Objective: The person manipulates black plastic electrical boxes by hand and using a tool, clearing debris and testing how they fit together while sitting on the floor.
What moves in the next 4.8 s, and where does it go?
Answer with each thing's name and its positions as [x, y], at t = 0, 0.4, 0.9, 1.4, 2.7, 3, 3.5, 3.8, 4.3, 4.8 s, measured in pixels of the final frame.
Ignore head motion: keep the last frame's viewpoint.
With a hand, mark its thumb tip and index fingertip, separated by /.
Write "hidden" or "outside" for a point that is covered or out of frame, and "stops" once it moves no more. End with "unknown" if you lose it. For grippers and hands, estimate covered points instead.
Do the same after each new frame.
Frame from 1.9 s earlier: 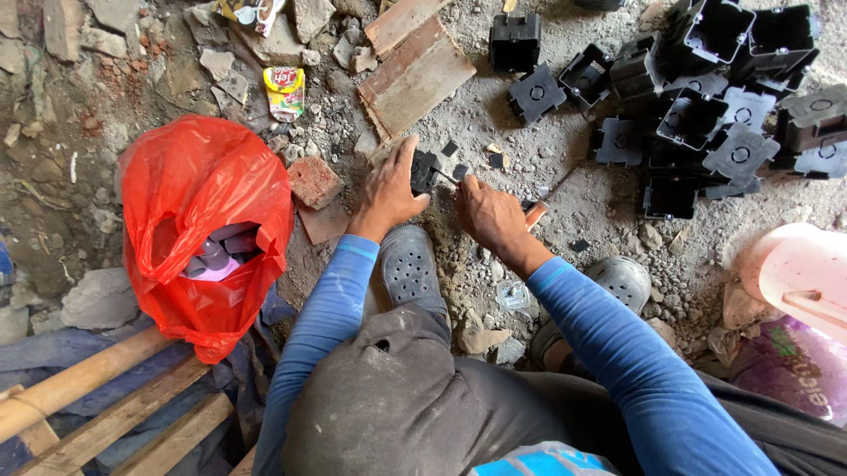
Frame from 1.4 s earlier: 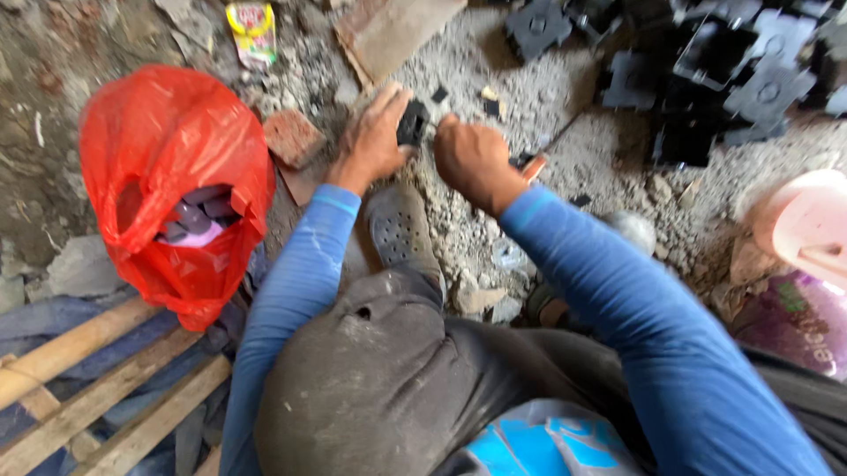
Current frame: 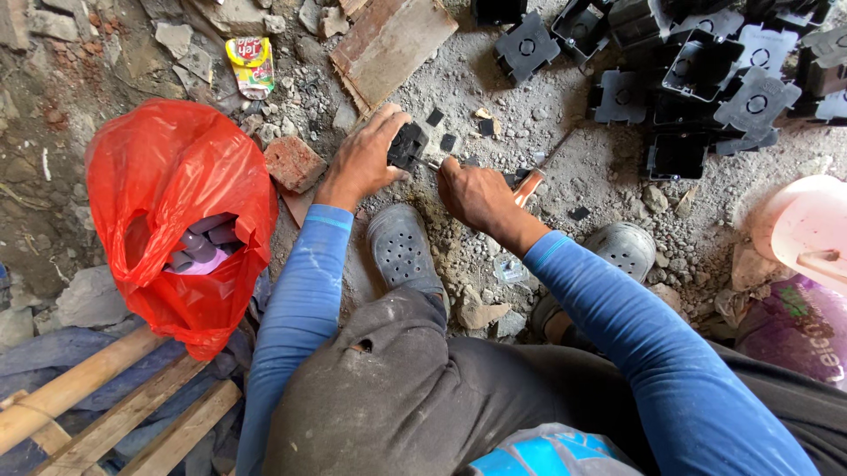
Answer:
black plastic electrical box: [408, 145] [406, 151] [418, 150] [398, 142] [451, 179] [437, 200] [413, 223] [402, 210] [397, 208] [430, 203]
red utility knife: [431, 164] [439, 163] [448, 163] [484, 110] [528, 125] stops
left hand: [404, 177]/[405, 116] [403, 178]/[410, 124] [417, 180]/[417, 121] [404, 184]/[389, 125] [436, 157]/[464, 173] [414, 180]/[436, 194] [388, 193]/[431, 205] [372, 170]/[439, 193] [383, 172]/[428, 186] [411, 164]/[430, 169]
right hand: [440, 176]/[455, 181] [437, 178]/[446, 180] [454, 184]/[467, 176] [482, 125]/[495, 130] [461, 167]/[458, 143] [453, 212]/[446, 178] [429, 193]/[427, 205] [423, 185]/[422, 194] [416, 205]/[395, 186] [425, 198]/[429, 187]

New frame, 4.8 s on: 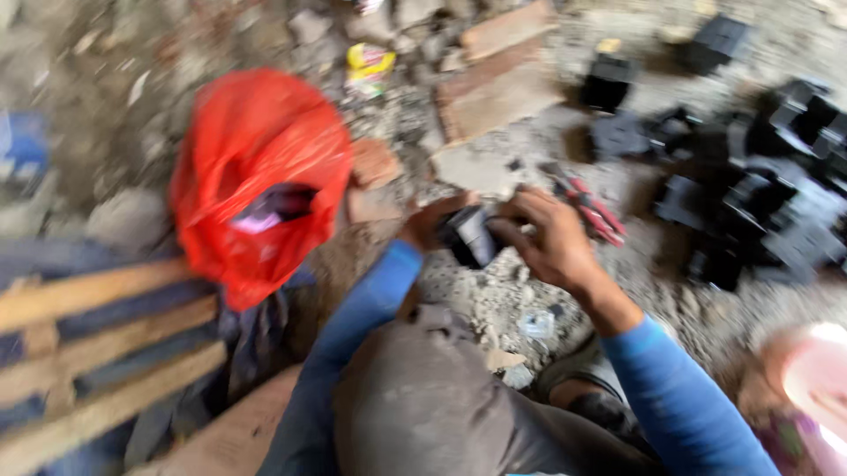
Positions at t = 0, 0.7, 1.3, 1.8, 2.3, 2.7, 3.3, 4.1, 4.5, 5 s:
black plastic electrical box: [470, 237] [476, 230] hidden hidden [670, 83] stops
red utility knife: [588, 206] [588, 206] [588, 206] [588, 206] [575, 180] [593, 206] stops
black plastic electrical box: [618, 136] [618, 136] [618, 136] [618, 136] [618, 136] [618, 136] [616, 148] [534, 175] [504, 177] [504, 279]
black plastic electrical box: [606, 83] [606, 83] [606, 83] [606, 83] [606, 83] [606, 83] [606, 83] [606, 83] [606, 83] [606, 58]
left hand: [466, 197]/[479, 207] [469, 188]/[492, 220] [370, 226]/[382, 241] [296, 267]/[290, 272] [401, 294]/[399, 293] [426, 289]/[414, 287] [419, 286]/[409, 283] [502, 209]/[493, 143] [493, 199]/[490, 154] [493, 284]/[503, 262]
right hand: [495, 229]/[500, 221] [514, 248]/[505, 204] [687, 146]/[695, 134] [582, 208]/[603, 192] [571, 199]/[595, 200] [590, 192]/[610, 187] [624, 164]/[644, 152] [569, 185]/[544, 171] [545, 178]/[523, 195] [600, 94]/[603, 85]

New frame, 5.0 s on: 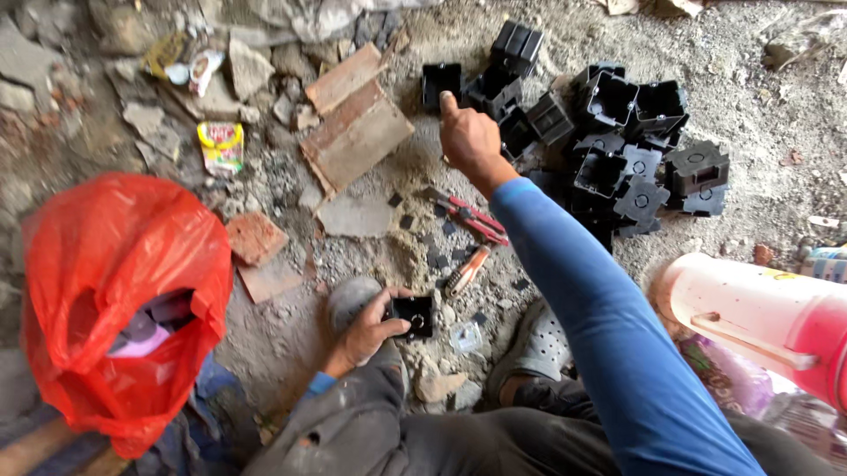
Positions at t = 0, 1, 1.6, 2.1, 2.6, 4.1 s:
black plastic electrical box: [412, 316] [414, 306] [416, 310] [408, 321] [285, 307] [304, 283]
black plastic electrical box: [442, 85] [512, 136] [482, 179] [483, 162] [364, 263] [312, 316]
black plastic electrical box: [516, 46] [516, 46] [516, 46] [516, 46] [516, 46] [455, 101]
left hand: [404, 324]/[410, 297] [409, 317]/[415, 290] [405, 318]/[416, 289] [395, 317]/[408, 299] [276, 293]/[283, 277] [297, 303]/[305, 279]
right hand: [449, 116]/[450, 108] [534, 164]/[530, 143] [543, 151]/[534, 181] [518, 145]/[506, 178] [383, 259]/[369, 242] [497, 114]/[465, 109]

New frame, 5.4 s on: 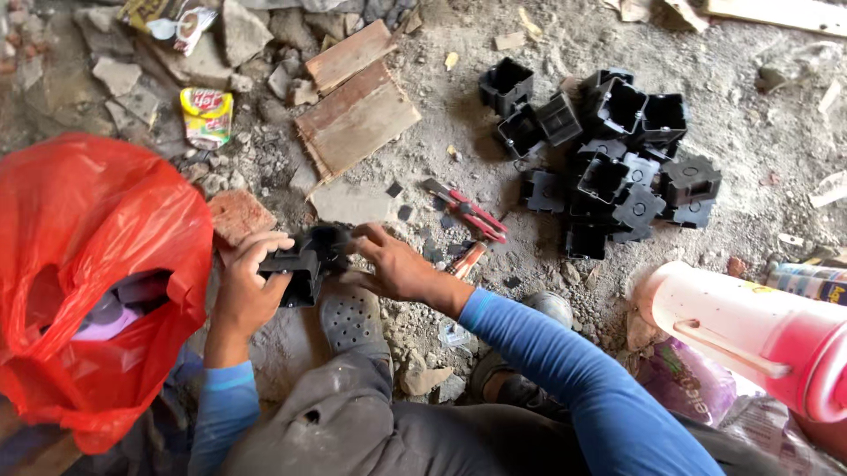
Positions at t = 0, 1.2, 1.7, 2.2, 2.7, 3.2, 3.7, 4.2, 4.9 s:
red utility knife: [468, 212] [468, 212] [468, 212] [468, 212] [468, 212] [468, 212] [468, 212] [456, 198] [452, 220]
black plastic electrical box: [288, 275] [296, 274] [291, 277] [294, 279] [286, 275] [283, 279] [252, 275] [324, 252] [350, 209]
black plastic electrical box: [327, 247] [261, 244] stops
black plastic electrical box: [559, 119] [559, 119] [577, 95] [581, 88] [554, 109] stops
black plastic electrical box: [543, 190] [543, 190] [543, 190] [543, 190] [539, 188] [526, 175] [557, 142] stops
left hand: [286, 268]/[286, 244] [288, 268]/[288, 247] [286, 269]/[283, 248] [289, 270]/[286, 249] [280, 270]/[278, 248] [280, 270]/[275, 249] [246, 272]/[243, 248] [322, 243]/[319, 231] [336, 199]/[329, 196]
right hand: [360, 266]/[357, 236] [633, 122]/[656, 130] [593, 95]/[603, 71] [611, 80]/[615, 72] [537, 192]/[556, 165] [525, 210]/[519, 143] [536, 154]/[545, 118] [463, 219]/[475, 204] [449, 239]/[446, 215]

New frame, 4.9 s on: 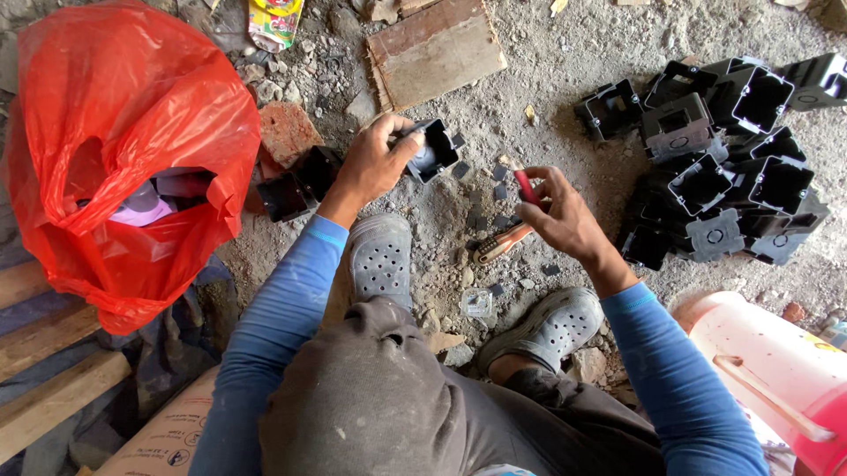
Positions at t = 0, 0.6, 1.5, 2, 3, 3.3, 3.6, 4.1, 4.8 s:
red utility knife: [525, 186] [513, 217] [467, 203] [447, 225] hidden hidden hidden hidden hidden
black plastic electrical box: [429, 149] [433, 150] [435, 204] [433, 212] stops
left hand: [419, 136]/[409, 130] [423, 173]/[421, 130] [440, 230]/[431, 171] [448, 240]/[430, 178] [424, 227]/[434, 186] [410, 200]/[422, 179] [411, 200]/[417, 182] [409, 203]/[410, 188] [409, 204]/[407, 184]
right hand: [525, 205]/[528, 179] [512, 192]/[502, 204] [456, 211]/[462, 213] [460, 242]/[473, 240] [453, 235]/[465, 243] [449, 238]/[463, 242] stops

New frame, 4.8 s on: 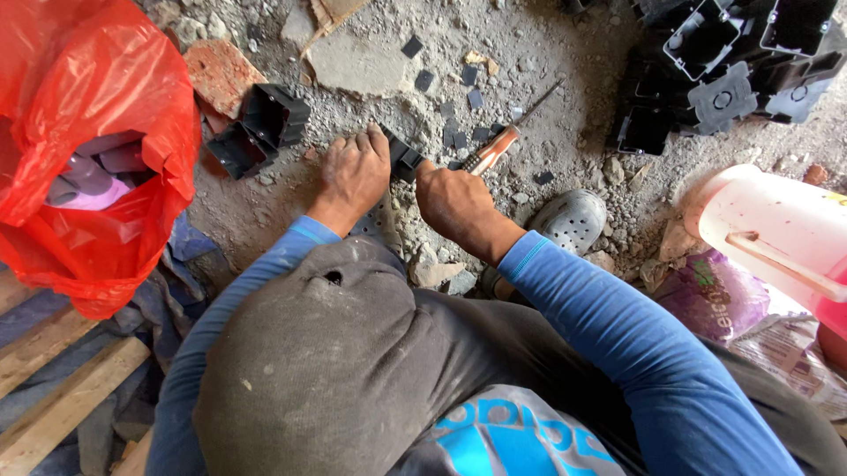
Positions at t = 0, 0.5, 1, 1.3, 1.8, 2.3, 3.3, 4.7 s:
black plastic electrical box: [401, 156] [405, 159] [406, 164] [408, 158] [399, 134] [387, 125] [400, 136] [401, 135]
left hand: [376, 145]/[369, 123] [379, 152]/[371, 124] [379, 155]/[372, 127] [381, 150]/[380, 119] [366, 140]/[362, 129] [365, 106]/[384, 87] [395, 166]/[396, 104] [389, 157]/[395, 101]
right hand: [425, 182]/[437, 185] [429, 183]/[439, 188] [430, 189]/[438, 190] [424, 188]/[431, 192] [433, 169]/[447, 169] [437, 146]/[454, 151] [431, 163]/[447, 156] [433, 160]/[444, 164]

